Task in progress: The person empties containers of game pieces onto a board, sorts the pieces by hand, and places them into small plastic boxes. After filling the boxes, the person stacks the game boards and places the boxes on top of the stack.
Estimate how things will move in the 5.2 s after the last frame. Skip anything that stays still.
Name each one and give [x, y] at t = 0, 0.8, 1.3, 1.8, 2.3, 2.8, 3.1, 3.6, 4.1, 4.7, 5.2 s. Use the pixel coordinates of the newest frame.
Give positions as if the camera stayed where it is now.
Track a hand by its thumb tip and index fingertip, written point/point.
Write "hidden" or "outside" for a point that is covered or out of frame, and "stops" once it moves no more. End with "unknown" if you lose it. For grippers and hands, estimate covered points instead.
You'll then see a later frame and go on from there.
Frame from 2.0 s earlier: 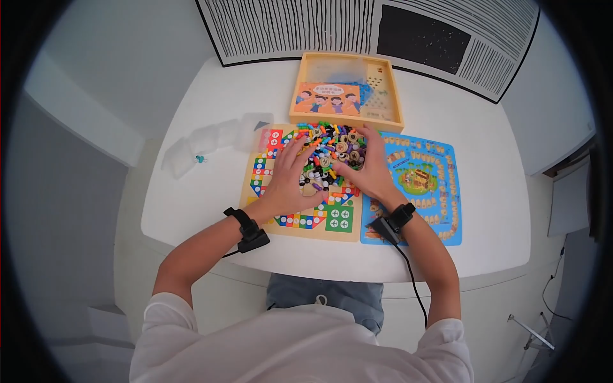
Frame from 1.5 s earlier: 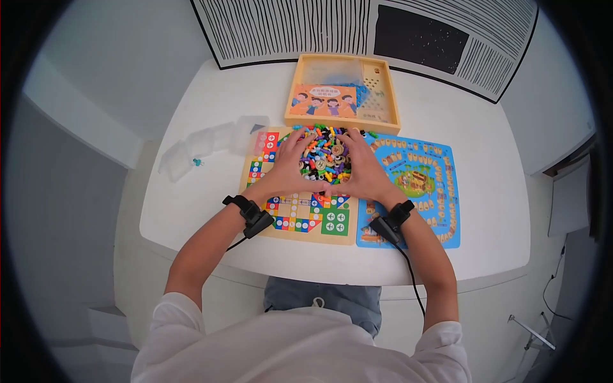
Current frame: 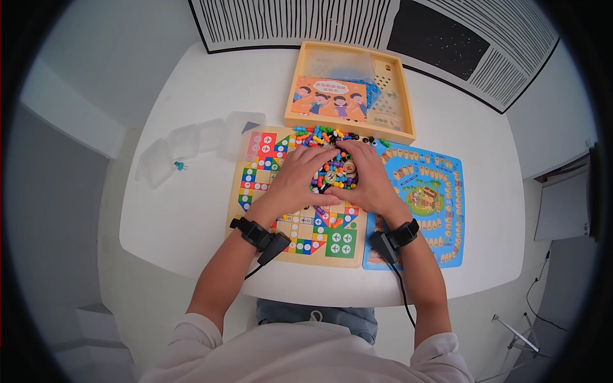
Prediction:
left hand: [334, 203]/[335, 153] [331, 182]/[331, 161] [333, 184]/[330, 159] [329, 186]/[325, 145] [331, 186]/[328, 145] [330, 181]/[330, 147] [323, 174]/[330, 151] [321, 176]/[327, 152] [330, 188]/[328, 147] [323, 175]/[329, 159] [312, 168]/[320, 148]
right hand: [332, 190]/[339, 144] [345, 217]/[357, 161] [345, 255]/[348, 223] [334, 200]/[349, 147] [332, 191]/[344, 142] [332, 191]/[349, 139] [329, 195]/[347, 142] [338, 182]/[346, 145] [350, 180]/[343, 150] [353, 166]/[345, 150] [337, 178]/[349, 144]

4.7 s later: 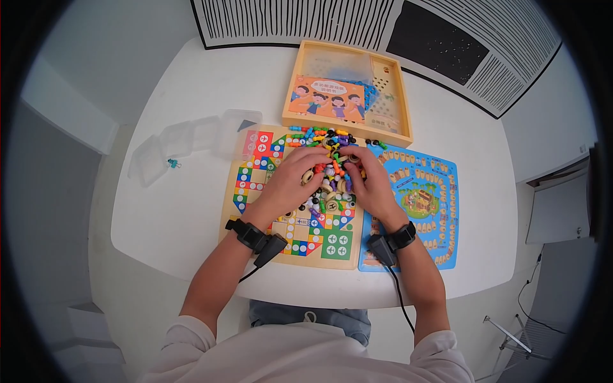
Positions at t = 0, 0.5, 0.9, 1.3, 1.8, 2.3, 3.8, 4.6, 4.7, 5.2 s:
pile of colorful game pieces: [330, 169] [331, 168] [328, 166] [330, 171] [328, 170] [329, 168] [327, 176] [325, 177] [326, 180] [320, 177]
left hand: [320, 176]/[327, 160] [309, 168]/[318, 149] [325, 177]/[312, 140] [324, 173]/[325, 155] [310, 159]/[320, 152] [312, 169]/[307, 140] [305, 154]/[312, 141] [286, 140]/[306, 133] [288, 138]/[305, 128] [270, 209]/[262, 182]
right hand: [351, 168]/[343, 152] [335, 180]/[347, 145] [323, 201]/[340, 145] [325, 189]/[333, 150] [351, 171]/[346, 157] [333, 178]/[351, 141] [352, 170]/[350, 156] [366, 162]/[372, 142] [370, 166]/[379, 141] [352, 228]/[377, 180]

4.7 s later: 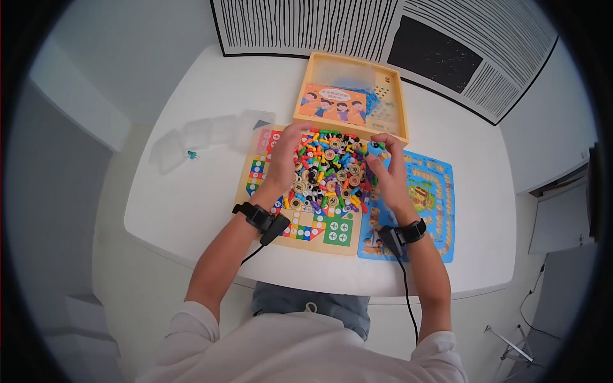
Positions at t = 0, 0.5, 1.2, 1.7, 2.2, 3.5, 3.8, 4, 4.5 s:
left hand: [297, 132]/[312, 126] [279, 196]/[273, 174] [302, 165]/[293, 150] [265, 138]/[265, 155] [278, 146]/[268, 169] [279, 146]/[268, 168] unknown
right hand: [367, 158]/[376, 138] [352, 217]/[375, 174] [377, 163]/[383, 151] [404, 167]/[405, 186] [392, 171]/[391, 192] stops

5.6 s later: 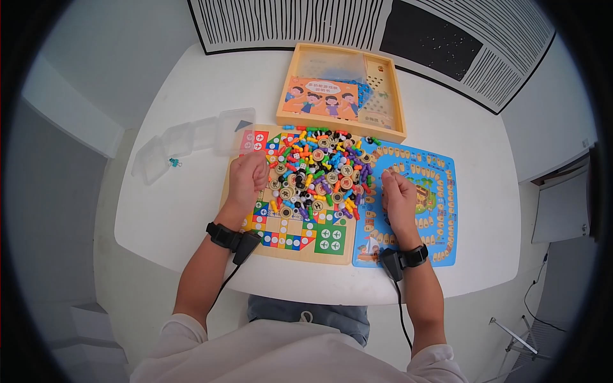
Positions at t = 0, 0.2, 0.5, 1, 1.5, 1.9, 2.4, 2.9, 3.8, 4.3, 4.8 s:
clear hinged plastic box: [236, 131] [236, 131] [236, 131] [236, 131] [236, 131] [244, 135] [351, 208] [370, 218] [364, 250] [366, 247] [368, 244]
clear hinged plastic box: [163, 151] [163, 151] [163, 151] [163, 151] [163, 151] [163, 151] [163, 151] [163, 151] [163, 151] [156, 155] [127, 177]
right hand: [383, 173]/[388, 196] [383, 172]/[388, 196] [384, 172]/[384, 191] [382, 173]/[389, 195] [380, 172]/[386, 191] [380, 171]/[383, 190] [374, 210]/[373, 167] [398, 194]/[364, 163] [410, 229]/[400, 201] [415, 215]/[402, 191] [412, 215]/[399, 192]

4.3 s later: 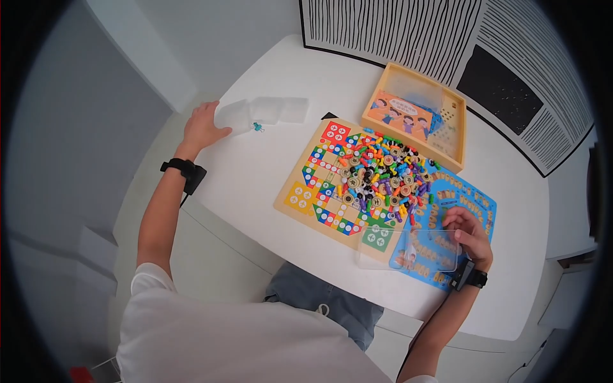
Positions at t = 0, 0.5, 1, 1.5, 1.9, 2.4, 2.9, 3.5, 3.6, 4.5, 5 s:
clear hinged plastic box: [406, 250] [409, 248] [409, 248] [409, 250] [407, 249] [411, 252] [411, 252] [411, 252] [401, 251] [431, 247] [435, 242]
clear hinged plastic box: [241, 115] [212, 121] [303, 229] [294, 216] [298, 208] [298, 209] [309, 194] [311, 194] [303, 189] [298, 174] [298, 174]
left hand: [226, 123]/[218, 102] [178, 101]/[176, 105] [275, 178]/[277, 184] [284, 171]/[284, 167] [285, 176]/[287, 157] [261, 156]/[287, 155] [303, 161]/[305, 160] [304, 156]/[307, 162] [301, 149]/[304, 157] [293, 147]/[290, 116] [377, 286]/[395, 281]
right hand: [455, 233]/[449, 212] [452, 234]/[446, 212] [450, 237]/[446, 216] [452, 236]/[448, 216] [451, 232]/[448, 216] [467, 199]/[477, 198] [462, 183]/[469, 183] [430, 220]/[430, 216] [400, 242]/[401, 237] [421, 244]/[425, 240] [400, 216]/[402, 214]

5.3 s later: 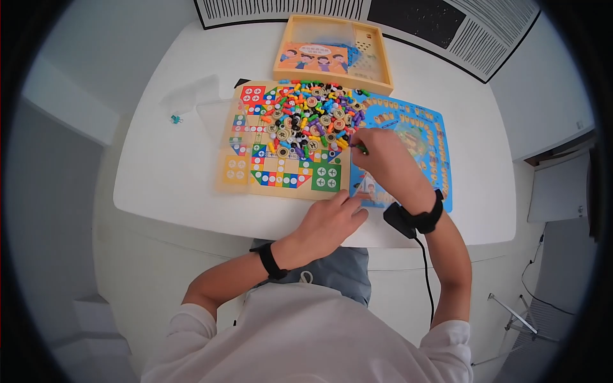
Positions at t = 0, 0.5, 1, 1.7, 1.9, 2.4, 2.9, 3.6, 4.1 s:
green pawn: [363, 149] [403, 185] [403, 185] [403, 185] [403, 185] [403, 185] [403, 185] [403, 185] hidden
purple pawn: [353, 146] [376, 178] [376, 178] [376, 178] [376, 178] [376, 178] [376, 178] [376, 178] hidden
red pawn: [356, 151] [356, 151] [363, 142] [377, 162] [381, 168] [391, 183] [396, 184] [396, 184] hidden
small bunch of yellow pawns: [342, 144] [342, 144] [342, 144] [349, 134] [351, 132] [362, 137] [368, 157] [377, 187] [377, 187]
left hand: [345, 222]/[357, 214] [354, 217]/[364, 207] [338, 175]/[338, 165] [334, 151]/[341, 145] [335, 148]/[342, 141] [338, 153]/[349, 147] [365, 188]/[375, 180] [360, 186]/[356, 181] [324, 167]/[323, 163]
right hand: [358, 152]/[359, 146] [378, 154]/[382, 146] [361, 146]/[364, 140] [353, 142]/[355, 140] [369, 136]/[374, 132] [392, 188]/[396, 182] [434, 145]/[438, 140] [413, 98]/[414, 97] [355, 99]/[357, 91]

